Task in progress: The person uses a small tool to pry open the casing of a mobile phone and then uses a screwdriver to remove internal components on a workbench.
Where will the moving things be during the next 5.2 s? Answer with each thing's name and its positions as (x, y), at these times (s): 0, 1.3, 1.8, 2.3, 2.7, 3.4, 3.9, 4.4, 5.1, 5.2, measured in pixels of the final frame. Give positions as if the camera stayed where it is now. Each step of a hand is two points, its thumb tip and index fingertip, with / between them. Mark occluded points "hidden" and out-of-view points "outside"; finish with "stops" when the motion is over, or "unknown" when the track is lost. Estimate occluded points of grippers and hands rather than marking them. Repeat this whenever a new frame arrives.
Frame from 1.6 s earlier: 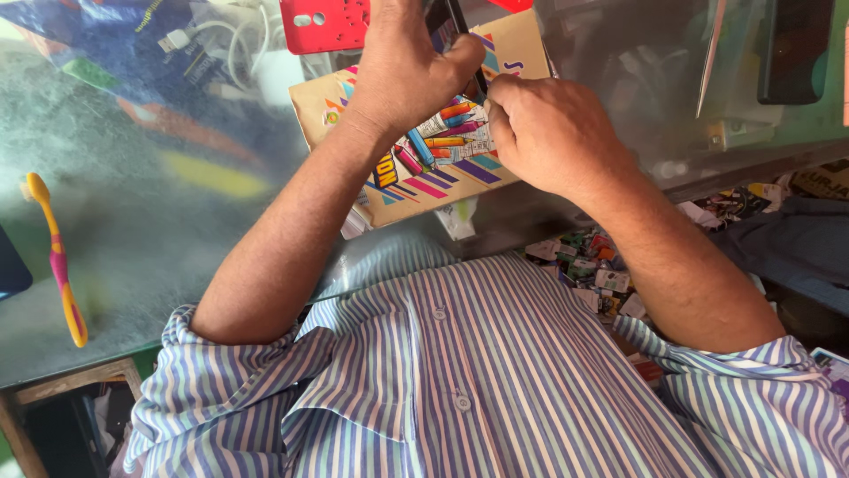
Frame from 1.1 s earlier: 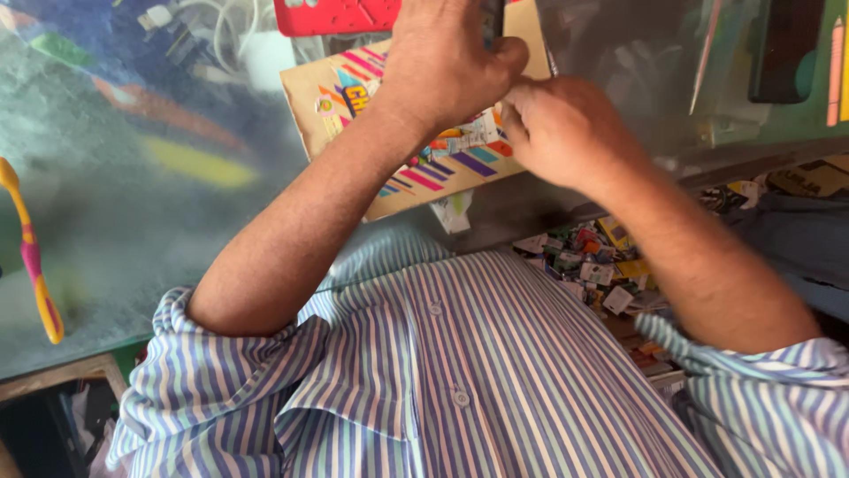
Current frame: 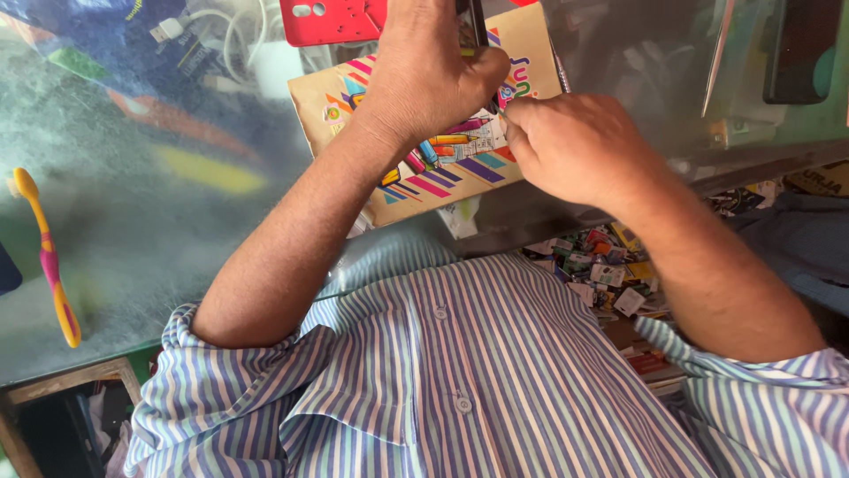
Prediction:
black smartphone: (475, 33) (465, 26) (457, 22) (449, 23) (448, 14) (490, 51) (495, 57) (491, 62) (424, 95) (421, 98)
green utility knife: (501, 114) (572, 165) (503, 82) (498, 82) (488, 70) (549, 127) (553, 128) (594, 165) (537, 191) (533, 192)
left hand: (481, 48)/outside (477, 36)/outside (462, 17)/(453, 0) (452, 17)/outside (460, 8)/outside (490, 105)/outside (506, 92)/outside (513, 113)/outside (451, 128)/(495, 43) (448, 134)/(491, 44)
right hand: (510, 129)/(523, 135) (526, 100)/(541, 112) (501, 92)/(519, 105) (496, 93)/(512, 106) (493, 92)/(508, 103) (517, 48)/(535, 78) (521, 52)/(546, 85) (544, 96)/(563, 112) (499, 128)/(509, 144) (498, 132)/(504, 147)

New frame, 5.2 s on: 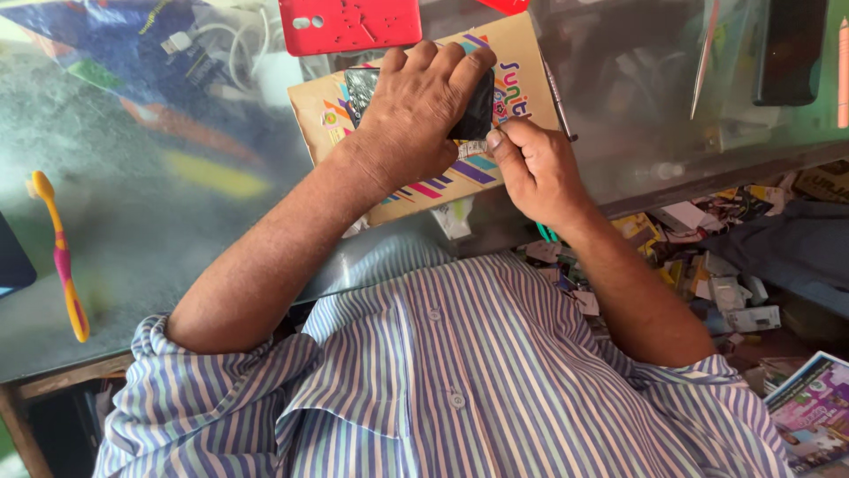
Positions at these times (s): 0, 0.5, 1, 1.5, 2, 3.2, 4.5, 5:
black smartphone: (419, 104) (419, 99) (416, 103) (428, 118) (429, 135) (432, 164) (428, 170) (419, 176)
green utility knife: (528, 194) (547, 188) (527, 185) (554, 195) (576, 196) (579, 213) (600, 131) (584, 166)
left hand: (446, 138)/(486, 52) (434, 126)/(489, 63) (450, 131)/(481, 47) (451, 158)/(477, 61) (442, 174)/(462, 109) (439, 185)/(447, 161) (432, 188)/(435, 171) (431, 185)/(438, 170)
right hand: (493, 136)/(500, 151) (492, 143)/(513, 152) (493, 129)/(506, 146) (505, 130)/(504, 159) (512, 144)/(515, 173) (506, 172)/(518, 198) (538, 172)/(517, 158) (515, 170)/(496, 144)

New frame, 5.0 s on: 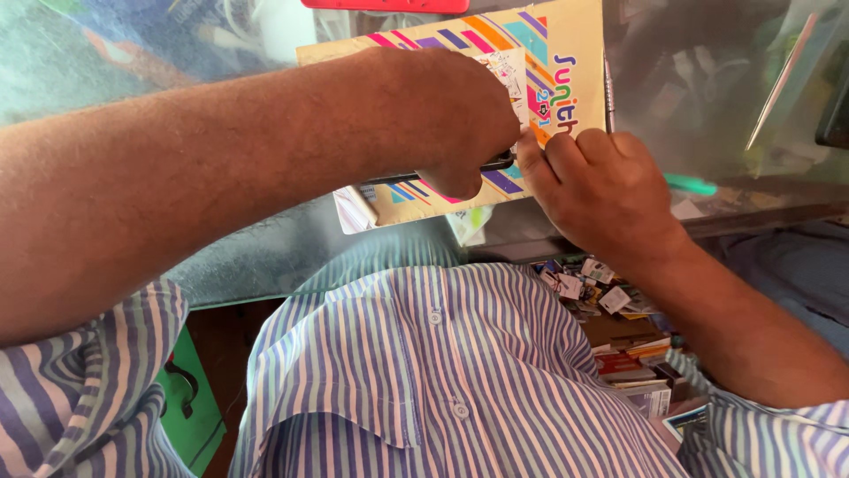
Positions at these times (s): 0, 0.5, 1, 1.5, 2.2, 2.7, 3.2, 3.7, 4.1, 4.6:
black smartphone: (440, 162) (404, 156) (396, 151) (395, 150) (393, 150) (391, 141) (399, 130) stops
green utility knife: (624, 173) (582, 159) (562, 155) (556, 159) (554, 166) (588, 171) (613, 166) (583, 147) (611, 136) (587, 138)
left hand: (453, 173)/(461, 157) (445, 177)/(449, 157) (443, 190)/(445, 175) (439, 193)/(448, 166) (440, 189)/(446, 161) (438, 182)/(444, 159) (442, 150)/(445, 136) (443, 143)/(443, 130) (445, 144)/(453, 121) (445, 144)/(450, 123)
right hand: (545, 167)/(530, 136) (510, 181)/(491, 154) (497, 184)/(482, 152) (493, 182)/(480, 153) (490, 183)/(483, 152) (502, 178)/(500, 157) (511, 163)/(515, 138) (508, 150)/(509, 145) (510, 140)/(517, 125) (506, 152)/(510, 143)

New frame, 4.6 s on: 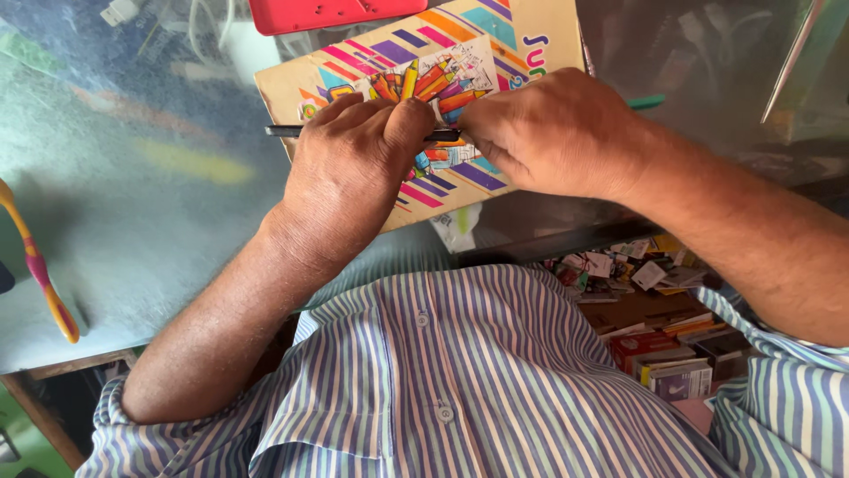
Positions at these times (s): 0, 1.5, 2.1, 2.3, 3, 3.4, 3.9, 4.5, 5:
green utility knife: (570, 117) (581, 112) (592, 96) (592, 95) (573, 116) (574, 115) (560, 121) (579, 132) (565, 120)
left hand: (415, 144)/(413, 123) (414, 135)/(415, 107) (414, 138)/(418, 112) (412, 137)/(414, 113) (410, 150)/(417, 127) (405, 153)/(412, 136) (409, 165)/(413, 143) stops
right hand: (486, 141)/(488, 132) (477, 112)/(484, 97) (489, 138)/(495, 129) (484, 127)/(484, 115) (481, 117)/(480, 94) (487, 134)/(482, 112) (482, 145)/(478, 122) (497, 146)/(504, 137) (475, 132)/(481, 124)

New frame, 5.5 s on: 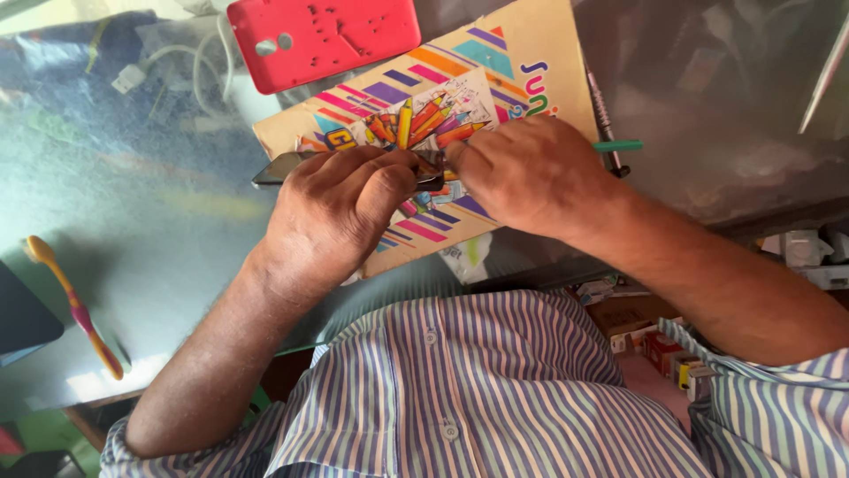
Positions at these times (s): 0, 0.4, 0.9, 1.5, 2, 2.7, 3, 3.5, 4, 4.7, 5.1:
green utility knife: (550, 153) (545, 157) (543, 157) (586, 151) (568, 145) (547, 141) (539, 153) (540, 148) (530, 137) (530, 119) (579, 103)
left hand: (402, 195)/(400, 179) (399, 199)/(399, 181) (402, 192)/(402, 173) (392, 188)/(397, 174) (393, 186)/(396, 176) (392, 189)/(392, 183) (394, 198)/(392, 185) (395, 202)/(395, 189) (400, 199)/(403, 166) stops
right hand: (470, 165)/(466, 147) (468, 177)/(477, 167) (462, 172)/(467, 159) (500, 167)/(500, 145) (474, 173)/(473, 153) (476, 172)/(463, 148) (450, 200)/(437, 150) (450, 185)/(429, 163) (442, 167)/(439, 154) (449, 160)/(440, 135) (518, 146)/(507, 125)

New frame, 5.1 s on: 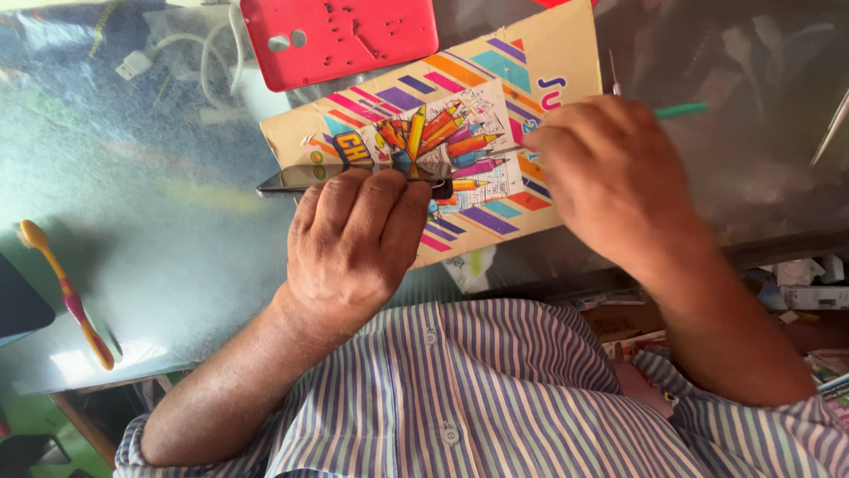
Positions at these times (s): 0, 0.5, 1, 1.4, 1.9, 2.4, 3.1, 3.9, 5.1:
black smartphone: (354, 181) (362, 176) (364, 178) (363, 179) (363, 178) (359, 185) (364, 187) (377, 186) (369, 189)
green utility knife: (604, 129) (562, 170) (561, 174) (553, 178) (559, 199) (527, 200) (526, 198) (562, 194) (580, 180)
left hand: (412, 213)/(417, 178) (411, 216)/(421, 180) (412, 217)/(423, 187) (412, 222)/(423, 199) (412, 225)/(423, 202) (413, 232)/(426, 200) (406, 232)/(405, 198) (414, 237)/(421, 219) (406, 232)/(410, 207)
right hand: (536, 166)/(527, 145) (496, 197)/(494, 176) (485, 193)/(487, 178) (477, 196)/(486, 182) (506, 205)/(500, 173) (478, 215)/(447, 180) (474, 214)/(465, 178) (481, 223)/(475, 193) (501, 195)/(492, 174)

